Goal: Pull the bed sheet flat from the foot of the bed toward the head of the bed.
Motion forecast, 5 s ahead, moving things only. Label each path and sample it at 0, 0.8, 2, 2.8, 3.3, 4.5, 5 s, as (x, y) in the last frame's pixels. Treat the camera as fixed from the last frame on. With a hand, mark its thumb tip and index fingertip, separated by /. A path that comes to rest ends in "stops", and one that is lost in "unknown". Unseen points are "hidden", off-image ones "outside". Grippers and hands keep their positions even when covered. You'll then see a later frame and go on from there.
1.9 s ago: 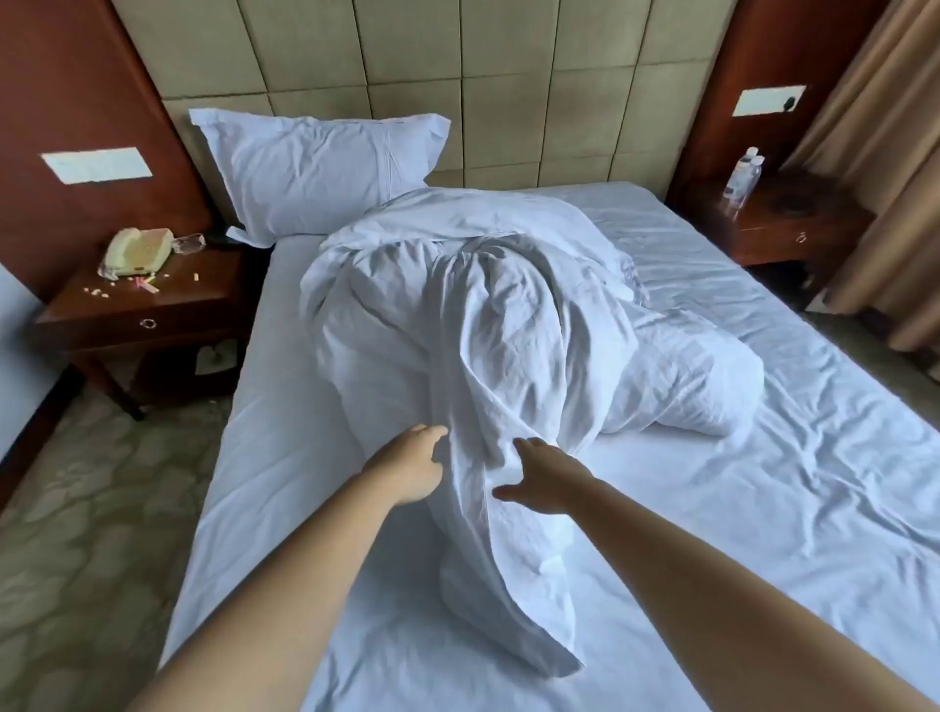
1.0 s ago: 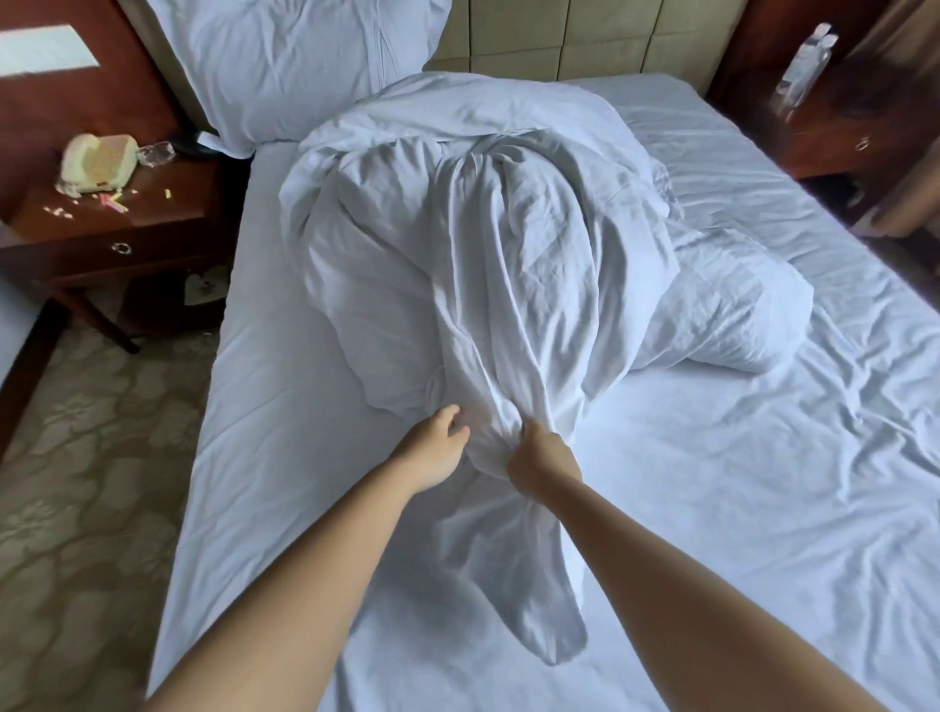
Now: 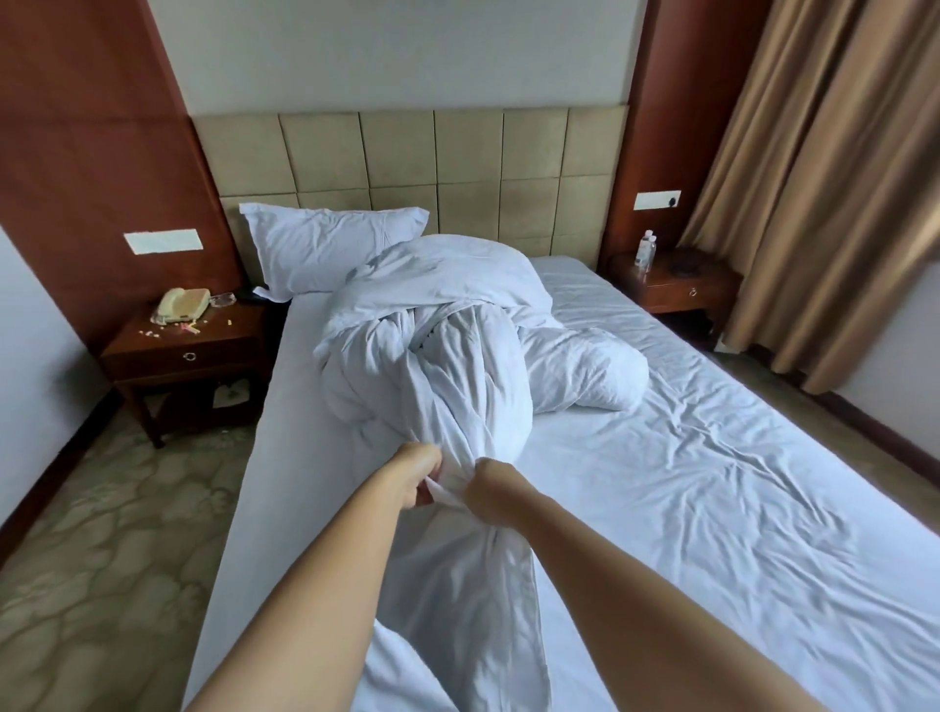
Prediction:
white duvet in its cover: (455, 360) outside (476, 422) (476, 422) (476, 406) (474, 372) (472, 359)
left hand: (429, 475)/(447, 469) outside (448, 639)/(461, 621) (469, 453)/(461, 382) (421, 426)/(446, 378) (434, 419)/(429, 369) (443, 393)/(425, 336)
right hand: (475, 485)/(481, 481) outside (519, 702)/(522, 597) (482, 429)/(482, 360) (487, 431)/(463, 373) (457, 400)/(476, 355) (456, 343)/(489, 348)

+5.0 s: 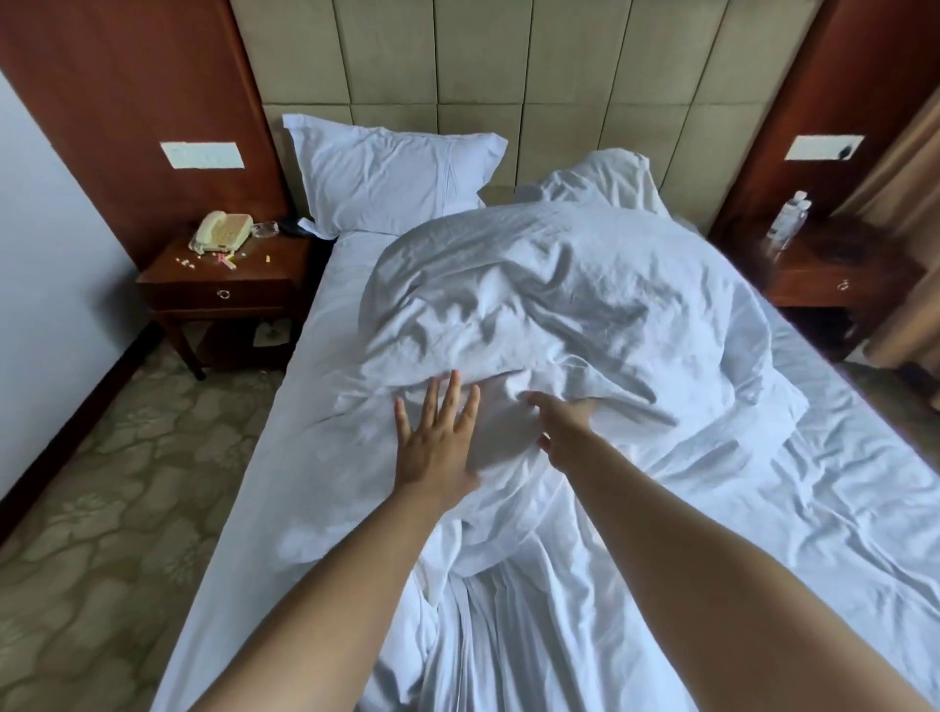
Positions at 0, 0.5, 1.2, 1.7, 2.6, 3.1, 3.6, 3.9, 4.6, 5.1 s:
white duvet in its cover: (536, 389) (505, 357) (485, 432) (485, 432) (549, 645) outside outside outside (869, 698) outside
left hand: (485, 469)/(471, 378) (342, 371)/(364, 305) (382, 571)/(404, 492) outside outside outside outside outside outside outside
right hand: (516, 391)/(565, 395) (399, 318)/(414, 291) (461, 524)/(477, 480) outside/(498, 683) outside outside outside outside outside outside

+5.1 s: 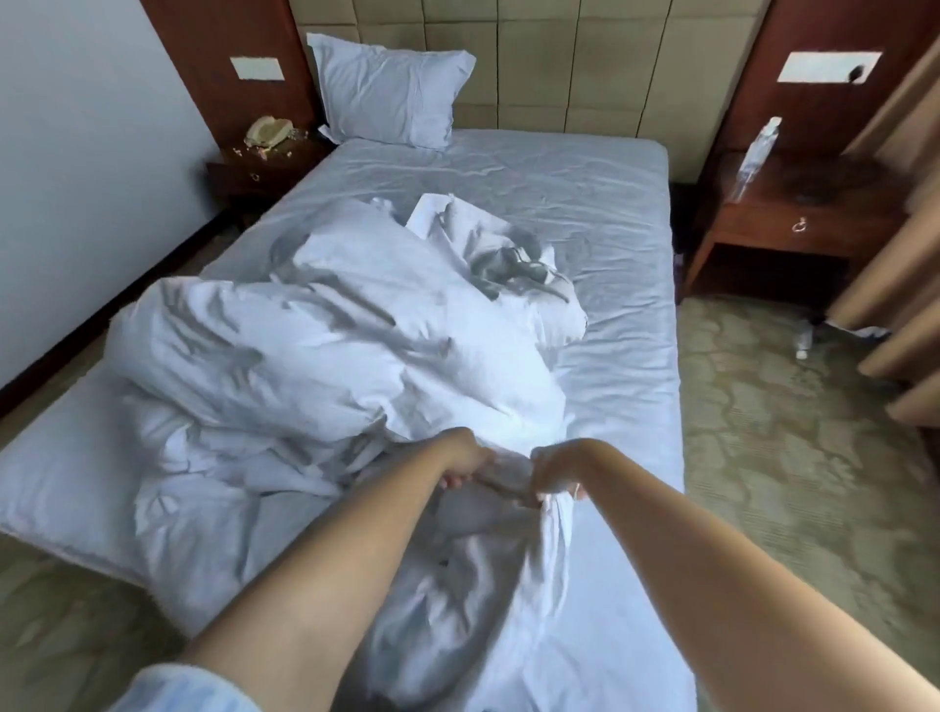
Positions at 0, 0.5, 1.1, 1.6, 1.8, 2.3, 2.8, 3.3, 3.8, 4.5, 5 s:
white duvet in its cover: (352, 396) (342, 388) (348, 367) (351, 311) (363, 334) (356, 327) (345, 318) (345, 350) (345, 350) (343, 391) (351, 375)
left hand: (498, 453)/(480, 472) (401, 405)/(441, 350) (382, 348)/(403, 348) (269, 205)/(281, 180) (303, 254)/(311, 220) (289, 308)/(299, 284) (268, 254)/(285, 224) (321, 295)/(339, 268) (377, 425)/(340, 411) (397, 446)/(386, 446) (431, 440)/(421, 427)
right hand: (539, 492)/(547, 495) (467, 411)/(497, 351) (407, 356)/(469, 334) (315, 288)/(321, 223) (354, 316)/(353, 255) (346, 240)/(347, 243) (319, 221)/(326, 191) (355, 284)/(369, 246) (402, 434)/(416, 396) (450, 495)/(447, 462) (448, 423)/(446, 425)

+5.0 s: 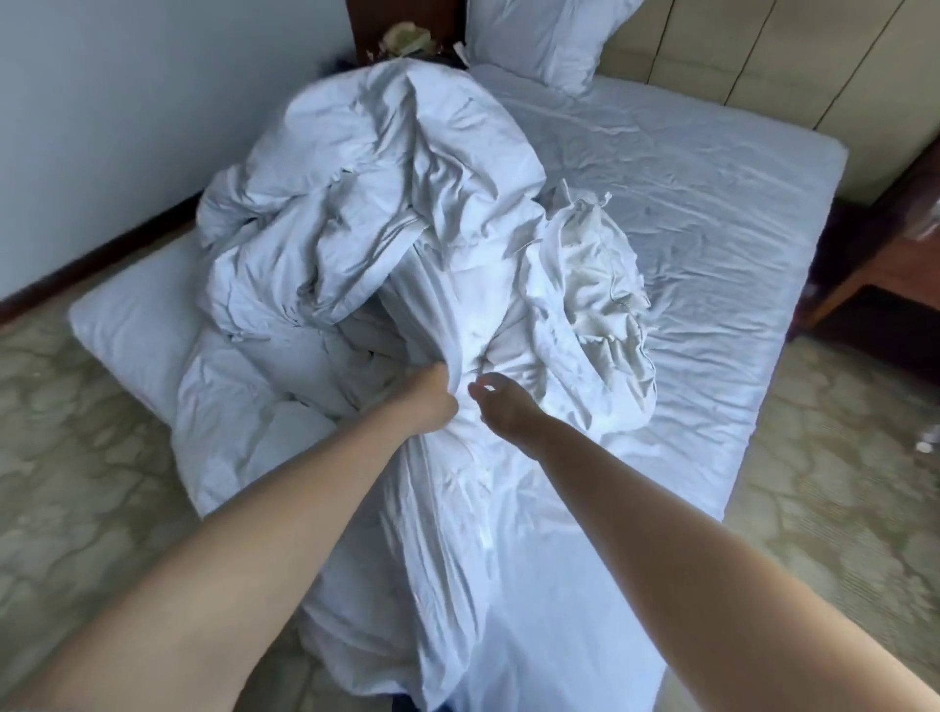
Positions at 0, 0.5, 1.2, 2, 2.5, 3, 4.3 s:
white duvet in its cover: (404, 308) (428, 346) (434, 362) (475, 396) (475, 396) (454, 360) (407, 266)
left hand: (443, 396)/(440, 380) (573, 595)/(582, 591) (570, 617)/(542, 574) (795, 708)/(751, 641) (651, 470)/(622, 431) (548, 357)/(515, 287) (406, 194)/(418, 153)
right hand: (468, 386)/(467, 387) (518, 460)/(550, 417) (584, 439)/(577, 426) (865, 561)/(807, 520) (712, 434)/(675, 374) (591, 333)/(569, 235) (453, 140)/(435, 116)

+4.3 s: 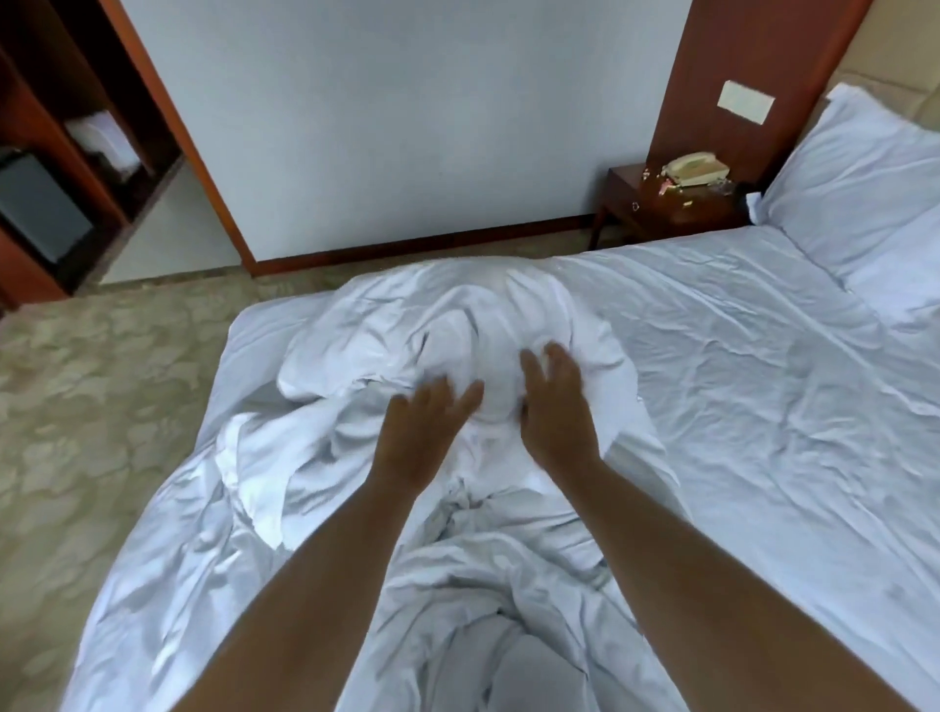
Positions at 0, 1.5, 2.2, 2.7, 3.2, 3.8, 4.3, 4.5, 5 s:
white duvet in its cover: (433, 470) (417, 573) (403, 646) outside outside stops
left hand: (430, 425)/(473, 384) outside outside unknown
right hand: (528, 392)/(526, 347) outside outside unknown

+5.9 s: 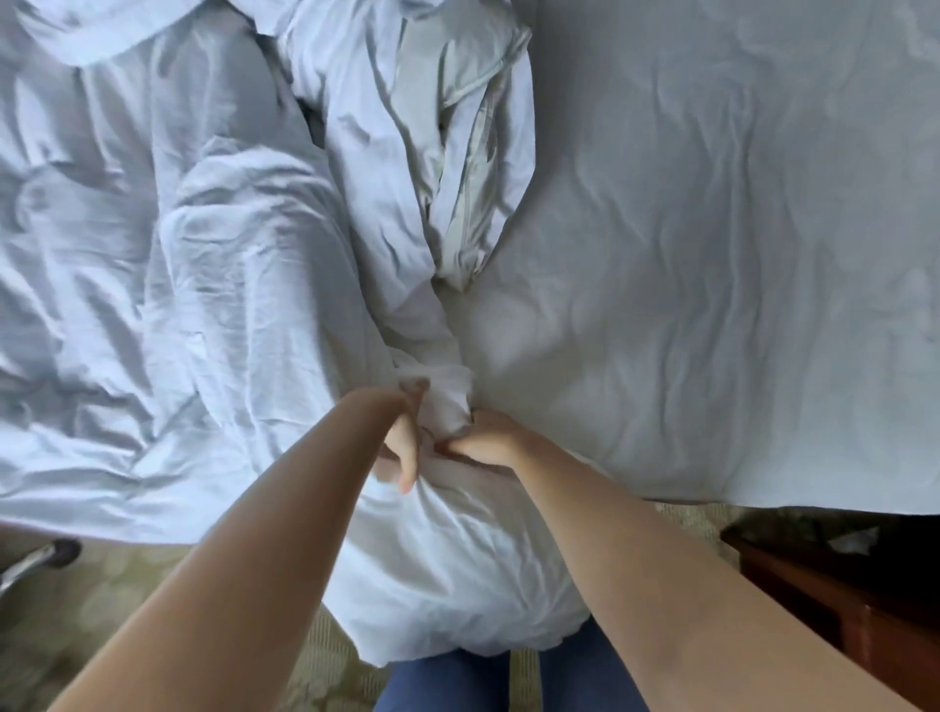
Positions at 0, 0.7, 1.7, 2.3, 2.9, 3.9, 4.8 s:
white duvet in its cover: (264, 294) (246, 259) (565, 68) (497, 88) (502, 108) (755, 115) outside
left hand: (404, 483)/(421, 371) (420, 410)/(407, 334) outside outside outside outside outside
right hand: (433, 446)/(461, 415) (453, 413)/(472, 384) unknown

